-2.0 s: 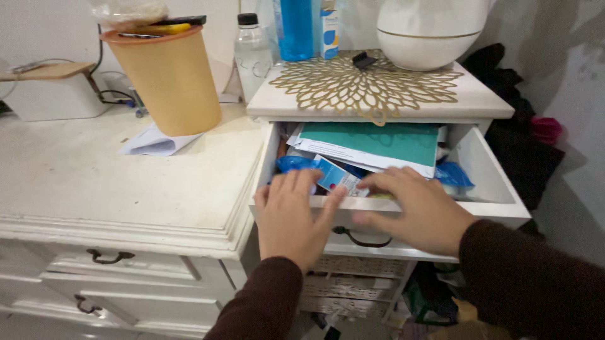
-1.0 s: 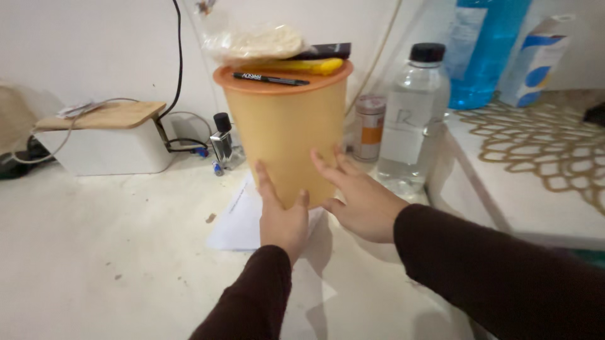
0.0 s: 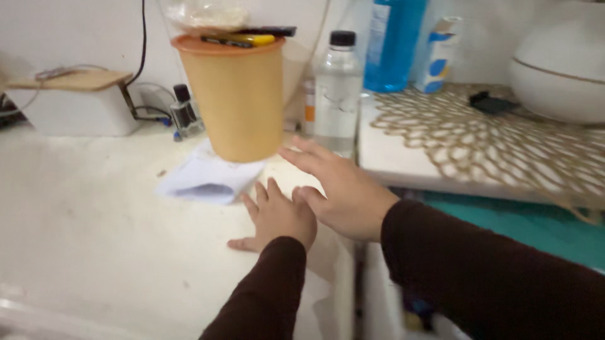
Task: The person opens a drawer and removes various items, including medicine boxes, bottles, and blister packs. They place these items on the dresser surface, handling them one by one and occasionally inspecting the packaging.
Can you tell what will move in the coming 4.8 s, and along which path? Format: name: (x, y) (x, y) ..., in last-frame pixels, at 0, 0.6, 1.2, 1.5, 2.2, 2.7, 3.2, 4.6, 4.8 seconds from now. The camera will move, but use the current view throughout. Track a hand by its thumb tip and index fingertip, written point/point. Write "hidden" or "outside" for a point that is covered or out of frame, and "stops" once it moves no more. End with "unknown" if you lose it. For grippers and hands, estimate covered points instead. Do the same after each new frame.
teal booklet with papers: (515, 227) (515, 227) outside outside outside (564, 145) outside stops
left hand: (297, 192)/(271, 181) (426, 208)/(414, 197) (532, 258)/(474, 233) (540, 236)/(499, 238) (478, 164)/(480, 169) (431, 129)/(404, 125) (472, 206)/(460, 206) outside/(561, 269) outside/(554, 274)
right hand: (303, 193)/(285, 150) (507, 242)/(492, 205) outside outside outside/(586, 244) (595, 158)/(535, 146) (568, 282)/(550, 265) outside/(584, 239) outside

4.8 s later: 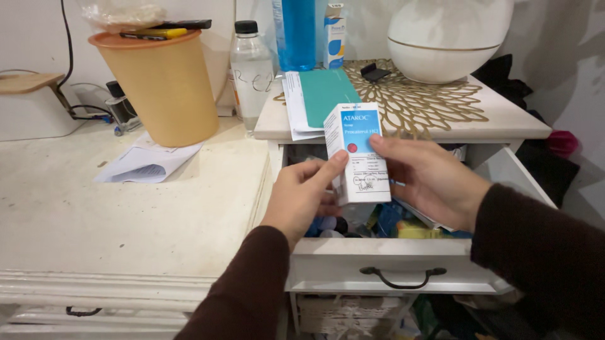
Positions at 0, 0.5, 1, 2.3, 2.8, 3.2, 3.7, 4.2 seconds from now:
blue and white Ataroc medicine box: (357, 153) (357, 156) (356, 158) (344, 155) (342, 158) (336, 148) (187, 169) (180, 181)
left hand: (341, 155)/(346, 177) (336, 153)/(344, 180) (341, 153)/(345, 181) (323, 151)/(341, 176) (312, 155)/(334, 173) (318, 145)/(333, 164) (202, 176)/(179, 189) (207, 194)/(150, 199)
right hand: (379, 136)/(362, 153) (378, 142)/(358, 156) (375, 144)/(359, 156) (373, 145)/(359, 147) (368, 149)/(361, 143) (368, 150)/(352, 148) (296, 166)/(287, 158) (316, 194)/(320, 182)

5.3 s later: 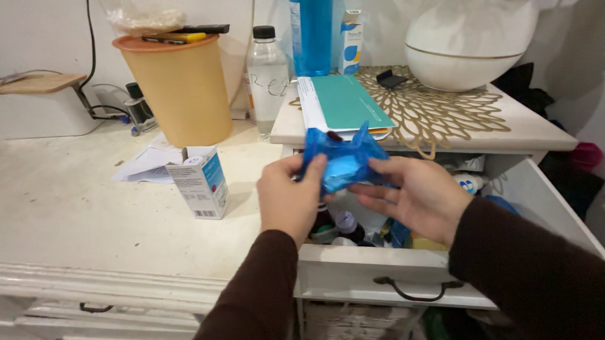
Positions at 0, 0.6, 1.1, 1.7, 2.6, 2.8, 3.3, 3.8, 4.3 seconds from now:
small blue plastic pouch: (342, 162) (446, 79) (426, 76) stops
white bottle with blue band: (469, 183) (469, 183) (442, 188) (405, 180) (320, 93) (369, 64) (400, 86) stops
makeup brush: hidden hidden hidden (341, 216) (310, 131) (345, 83) (386, 98) stops
white pharmacy packet with green print: (389, 199) (389, 199) (389, 199) (389, 199) (389, 199) (389, 199) (389, 199) (367, 193) (373, 193)
blue plastic medicine bags: (407, 225) (407, 225) (407, 225) (407, 225) (407, 225) (407, 225) (407, 225) (393, 195) (407, 181)
left hand: (326, 154)/(326, 165) (381, 172)/(379, 186) (358, 175)/(342, 160) (337, 157)/(348, 172) (309, 64)/(327, 74) (358, 68)/(359, 95) (401, 131)/(402, 161) (356, 199)/(348, 184) (349, 198)/(343, 180)
right hand: (376, 162)/(365, 165) (476, 85)/(466, 92) (456, 218)/(425, 166) (381, 198)/(389, 182) (322, 142)/(334, 99) (369, 103)/(379, 76) (424, 104)/(432, 80) (385, 232)/(393, 159) (411, 189)/(401, 173)

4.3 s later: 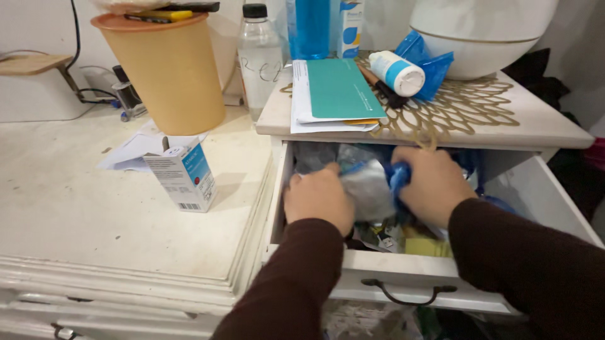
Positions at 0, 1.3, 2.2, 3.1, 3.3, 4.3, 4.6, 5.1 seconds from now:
white pharmacy packet with green print: (364, 192) (312, 195) (321, 175) (329, 180) (329, 181) (343, 185) (349, 185) (351, 189)
blue plastic medicine bags: (401, 179) (388, 182) (439, 208) (417, 214) (422, 259) stops
left hand: (339, 194)/(334, 175) (308, 180)/(307, 167) (331, 176)/(325, 157) (293, 148)/(315, 156) (298, 146)/(318, 155) (334, 179)/(341, 179) (339, 178)/(341, 184) (343, 184)/(348, 188)
right hand: (406, 187)/(397, 169) (395, 162)/(398, 147) (432, 197)/(422, 161) (388, 195)/(417, 164) (391, 170)/(402, 163) (386, 184)/(389, 196) (391, 182)/(390, 198) (397, 181)/(393, 197)

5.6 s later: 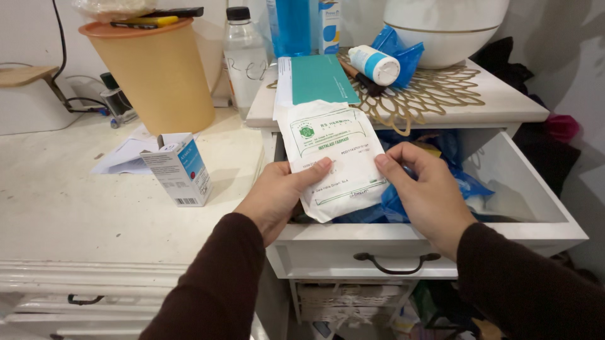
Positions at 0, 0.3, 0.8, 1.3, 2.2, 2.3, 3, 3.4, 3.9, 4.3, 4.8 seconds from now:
white pharmacy packet with green print: (333, 161) (334, 165) (334, 157) (335, 159) (147, 187) (143, 194) (137, 203) (137, 204) (137, 214) stops
blue plastic medicine bags: (389, 204) (389, 204) (389, 204) (389, 204) (389, 204) (389, 204) (389, 204) (335, 220) (377, 201) (396, 178) (390, 163)
brown bottle with purple cap: hidden hidden hidden hidden hidden hidden hidden hidden hidden (335, 159) (264, 139)
left hand: (326, 164)/(333, 169) (330, 169)/(335, 171) (327, 166)/(335, 171) (329, 168)/(332, 173) (135, 199)/(121, 204) (129, 209)/(115, 215) (166, 204)/(142, 189) (169, 204)/(144, 190) (241, 148)/(243, 148) (341, 184)/(326, 157) (236, 120)/(278, 133)
right hand: (379, 160)/(378, 174) (379, 159)/(378, 173) (381, 163)/(375, 166) (380, 164)/(373, 168) (296, 170)/(301, 156) (276, 173)/(279, 155) (261, 163)/(278, 155) (316, 207)/(324, 169) (365, 173)/(355, 172) (378, 147)/(363, 142) (332, 186)/(328, 175)

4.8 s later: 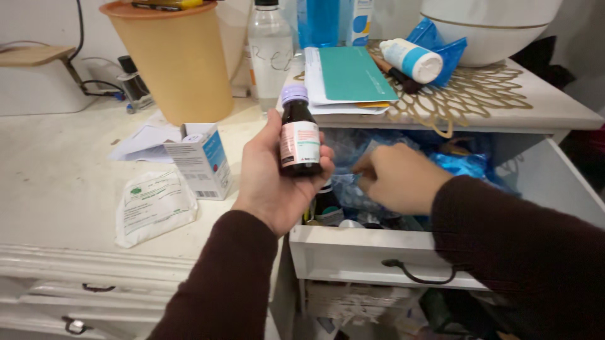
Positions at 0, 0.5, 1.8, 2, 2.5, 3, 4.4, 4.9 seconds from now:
brown bottle with purple cap: (299, 132) (296, 139) (292, 162) (297, 163) (319, 167) (314, 156) (216, 187) (185, 186)
brown bottle with white cap and green label: (327, 205) (326, 199) (380, 161) (381, 166) (368, 170) (336, 177) (189, 174) (162, 169)
slim brown bottle with white cap: hidden hidden hidden hidden hidden hidden (360, 189) (279, 107)
left hand: (270, 110)/(316, 127) (267, 127)/(309, 129) (256, 141)/(307, 145) (260, 139)/(311, 146) (311, 132)/(333, 142) (323, 131)/(309, 131) (245, 188)/(181, 186) (210, 192)/(164, 182)
right hand: (366, 187)/(359, 174) (320, 221)/(327, 208) (382, 107)/(359, 154) (381, 115)/(356, 160) (370, 130)/(352, 157) (342, 164)/(327, 142) (340, 181)/(343, 168) (260, 87)/(266, 56)

